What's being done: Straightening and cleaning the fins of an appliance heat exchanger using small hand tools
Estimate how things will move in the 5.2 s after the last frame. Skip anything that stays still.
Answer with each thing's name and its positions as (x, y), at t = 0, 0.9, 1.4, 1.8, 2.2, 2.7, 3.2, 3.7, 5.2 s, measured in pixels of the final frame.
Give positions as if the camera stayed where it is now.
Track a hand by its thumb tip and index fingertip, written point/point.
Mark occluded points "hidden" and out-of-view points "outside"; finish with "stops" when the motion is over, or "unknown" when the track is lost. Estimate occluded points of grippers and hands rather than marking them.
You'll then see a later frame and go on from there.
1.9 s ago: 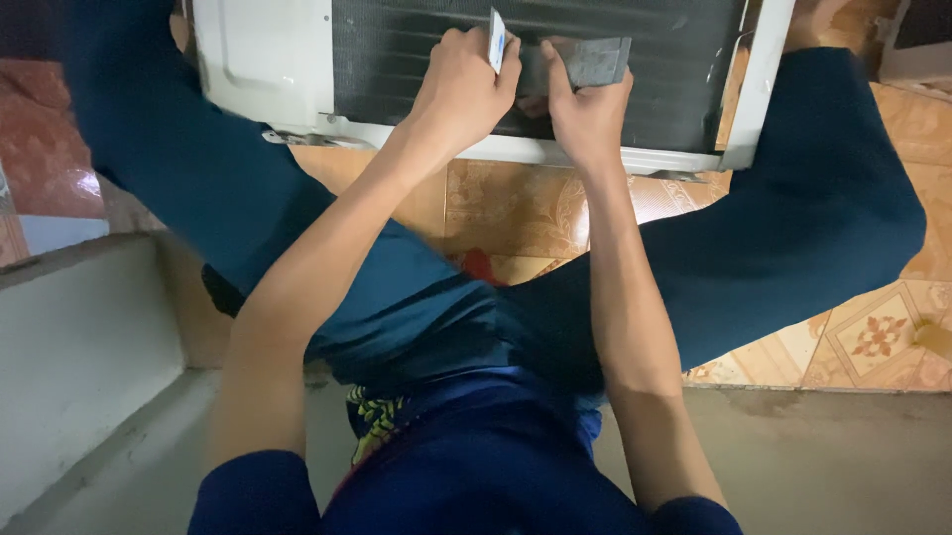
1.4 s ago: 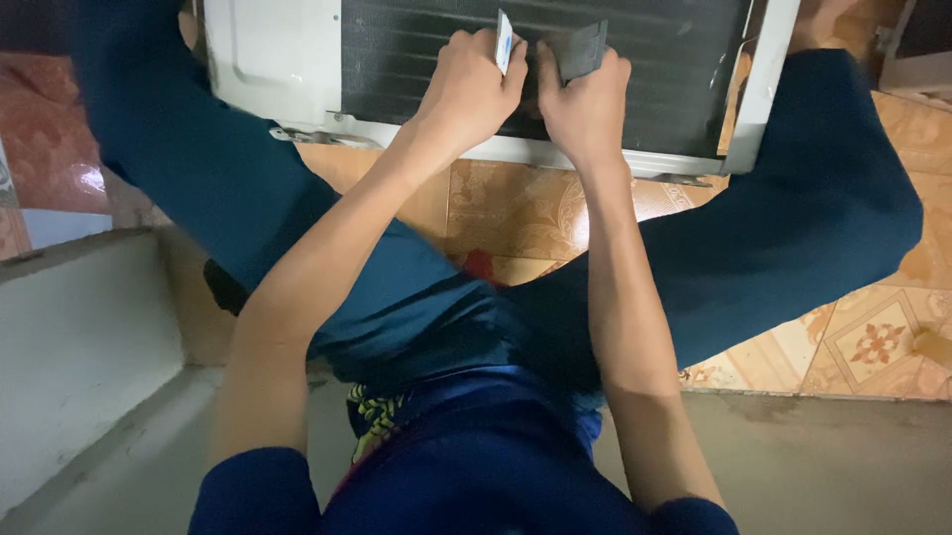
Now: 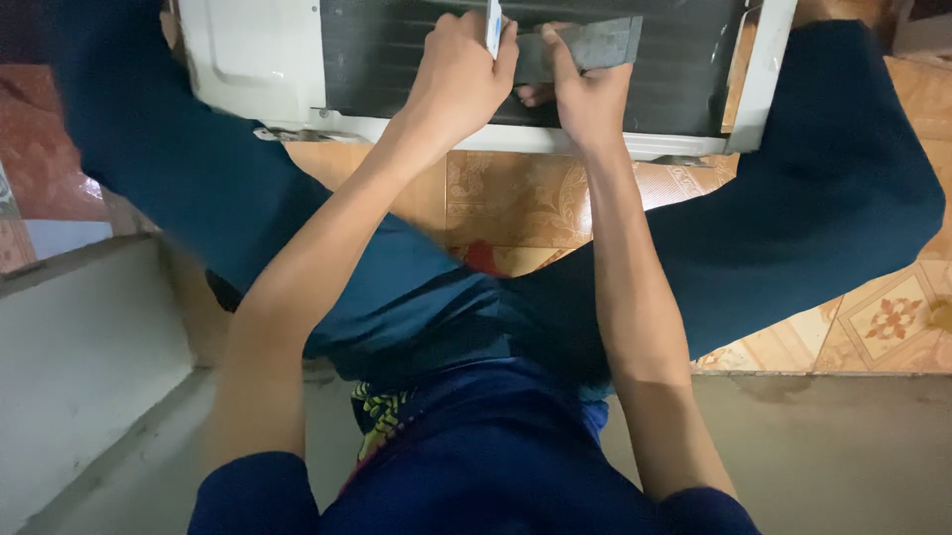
left hand: (510, 32)/(501, 44) (510, 27)/(502, 45) (514, 33)/(510, 21) (510, 32)/(506, 15) (510, 29)/(504, 18) (513, 31)/(509, 13) (509, 33)/(506, 23) (514, 36)/(500, 54) (515, 40)/(512, 34)
right hand: (549, 37)/(546, 32) (548, 37)/(549, 31) (540, 31)/(541, 40) (548, 37)/(551, 27) (551, 40)/(564, 23) (548, 35)/(550, 28) (536, 34)/(539, 34) (538, 40)/(535, 41) (803, 48)/(860, 11)

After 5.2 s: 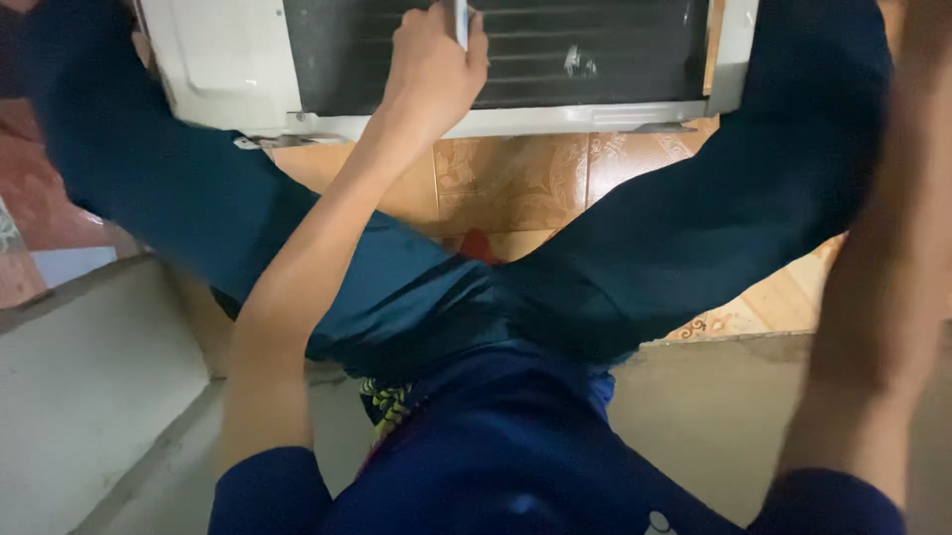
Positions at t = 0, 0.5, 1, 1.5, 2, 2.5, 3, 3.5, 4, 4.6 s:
plain grey metal scraper: hidden (559, 52) (533, 37) (523, 35) (513, 34) (539, 31) (552, 36) (573, 30) (555, 47) (541, 40)
left hand: (476, 21)/(473, 14) (476, 25)/(474, 14) (475, 26)/(474, 17) (476, 30)/(476, 18) (475, 28)/(475, 15) (472, 27)/(471, 17) (473, 26)/(474, 8) (475, 31)/(469, 37) stops
right hand: (774, 3)/outside (512, 48)/(508, 35) (489, 36)/(496, 24) (486, 26)/(506, 45) (481, 26)/(494, 45) (502, 27)/(510, 22) (517, 27)/(522, 10) (543, 16)/(544, 10) (506, 40)/(505, 35) (498, 38)/(500, 31)

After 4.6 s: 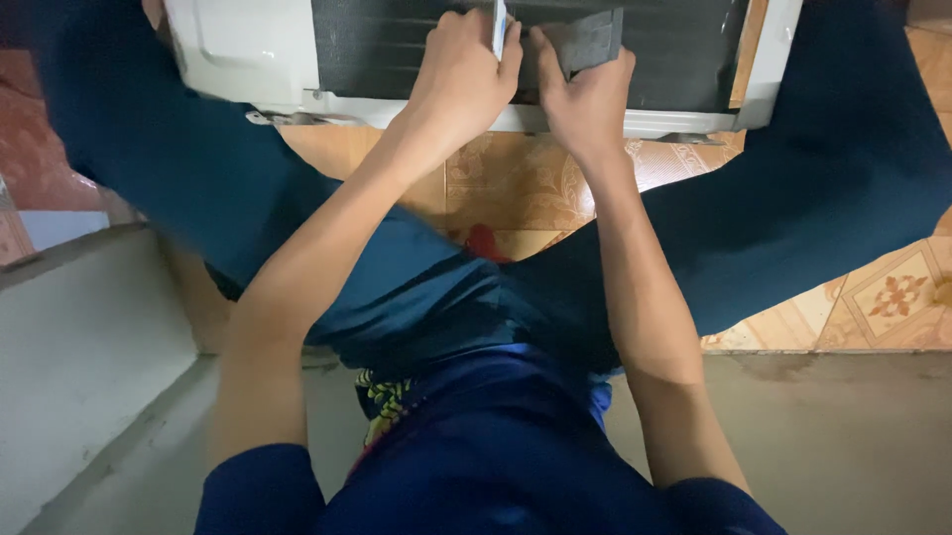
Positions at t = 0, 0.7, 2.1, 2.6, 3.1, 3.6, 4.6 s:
plain grey metal scraper: (582, 42) (586, 45) (593, 49) (591, 51) (586, 49) (573, 40) (613, 33)
right hand: (537, 36)/(541, 29) (547, 38)/(547, 30) (562, 36)/(562, 29) (553, 37)/(554, 30) (544, 39)/(545, 33) (536, 32)/(542, 47) (570, 19)/(564, 15)

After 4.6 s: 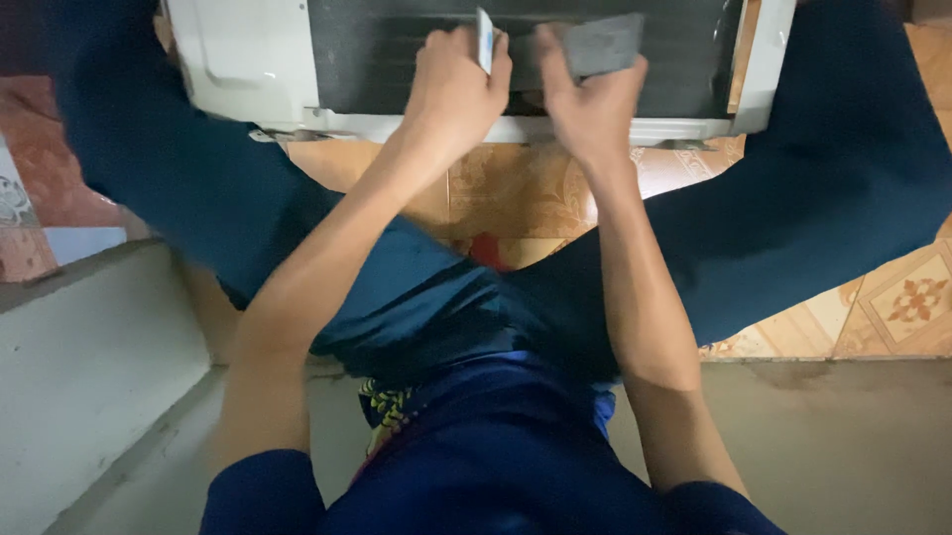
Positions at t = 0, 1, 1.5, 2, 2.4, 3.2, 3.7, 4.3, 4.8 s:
metal scraper with white and blue label: (485, 42) outside outside outside outside (396, 30) (427, 46) stops
plain grey metal scraper: (592, 48) (808, 43) (861, 107) (814, 2) outside (599, 16) (564, 50) (555, 54) (540, 71)
left hand: (500, 46)/(494, 58) (151, 52)/(154, 47) unknown
right hand: (550, 35)/(544, 32) (807, 32)/outside (874, 101)/(876, 53) outside outside outside (528, 84)/(528, 37) (512, 95)/(523, 37) (501, 109)/(515, 47)

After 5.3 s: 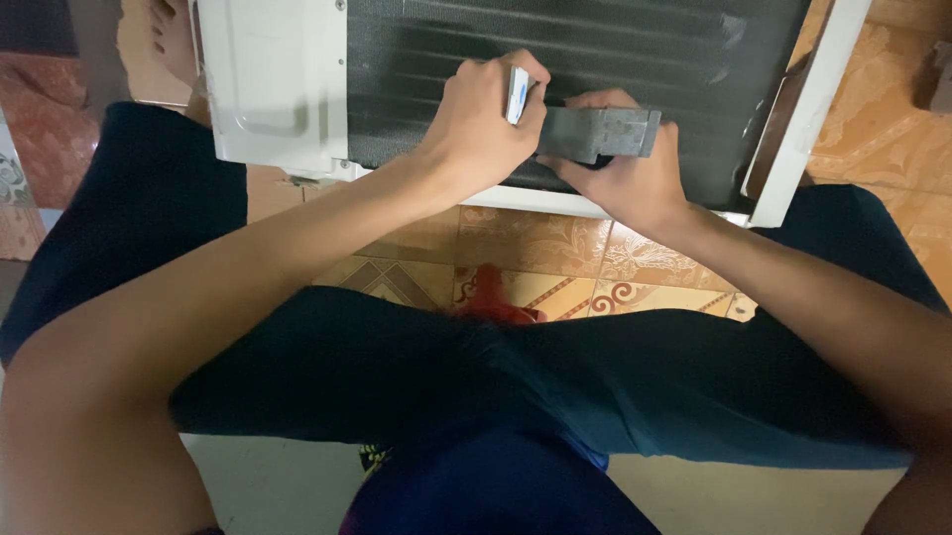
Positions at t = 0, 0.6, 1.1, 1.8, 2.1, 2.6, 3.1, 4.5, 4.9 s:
plain grey metal scraper: (598, 132) (602, 125) (607, 119) (624, 126) (613, 148) (611, 133) (614, 89) (562, 71) (557, 77)
left hand: (536, 98)/(544, 88) (539, 100)/(543, 112) (535, 102)/(540, 110) (533, 105)/(541, 90) (529, 94)/(534, 71) (532, 95)/(541, 97) (532, 96)/(541, 101) (523, 97)/(524, 85) (527, 89)/(527, 68)
right hand: (553, 159)/(575, 105) (575, 138)/(565, 101) (587, 136)/(567, 93) (599, 135)/(591, 94) (585, 156)/(579, 117) (581, 139)/(579, 99) (582, 92)/(586, 54) (538, 86)/(539, 61) (537, 86)/(533, 67)

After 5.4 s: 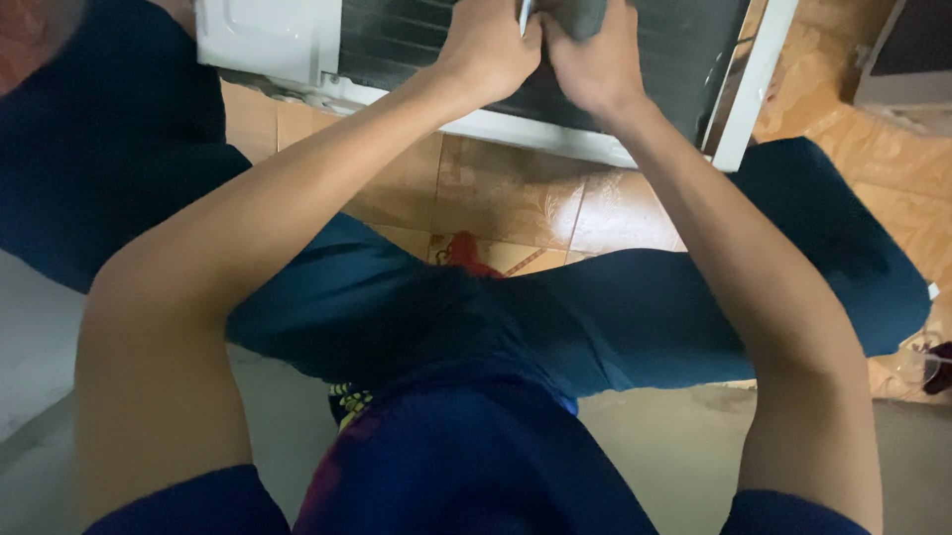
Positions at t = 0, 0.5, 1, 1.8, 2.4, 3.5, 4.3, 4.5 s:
plain grey metal scraper: (577, 16) (604, 63) (600, 70) (589, 45) (595, 69) (594, 64) (606, 50) (604, 49)
right hand: (549, 17)/outside (581, 60)/(576, 38) (574, 68)/(565, 50) (559, 54)/(563, 45) (566, 63)/(557, 44) (562, 60)/(554, 44) (571, 43)/(563, 32) (569, 44)/(562, 33)

